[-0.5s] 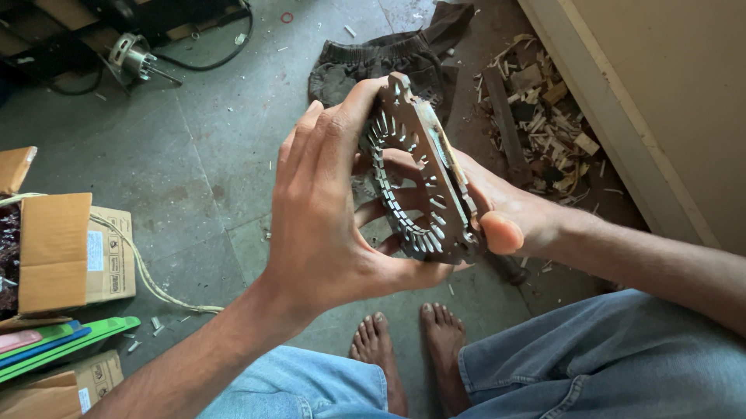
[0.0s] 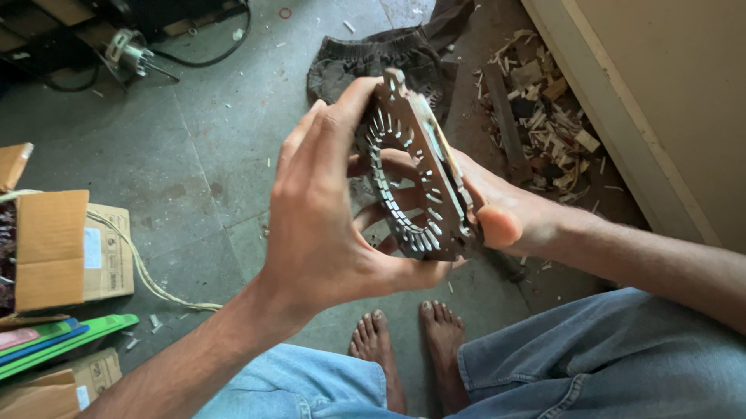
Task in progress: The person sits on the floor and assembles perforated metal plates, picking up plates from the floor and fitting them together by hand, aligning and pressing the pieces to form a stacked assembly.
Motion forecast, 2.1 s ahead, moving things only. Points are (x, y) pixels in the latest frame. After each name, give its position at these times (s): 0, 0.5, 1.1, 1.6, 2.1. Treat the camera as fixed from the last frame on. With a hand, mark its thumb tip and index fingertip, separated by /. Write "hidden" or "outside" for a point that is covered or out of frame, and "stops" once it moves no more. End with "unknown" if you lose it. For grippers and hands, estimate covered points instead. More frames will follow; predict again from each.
stack of perforated metal plates with white inserts: (417, 170) (390, 195) (359, 174) (344, 115) (399, 156)
single perforated metal plate: hidden (329, 247) (394, 250) (377, 146) (427, 147)
left hand: (464, 248)/(377, 72) (367, 243)/(235, 121) (411, 236)/(342, 142) (418, 189)/(334, 72) (449, 243)/(377, 85)
right hand: (478, 212)/(386, 134) (439, 236)/(443, 197) (430, 238)/(420, 226) (469, 154)/(431, 179) (473, 225)/(428, 161)

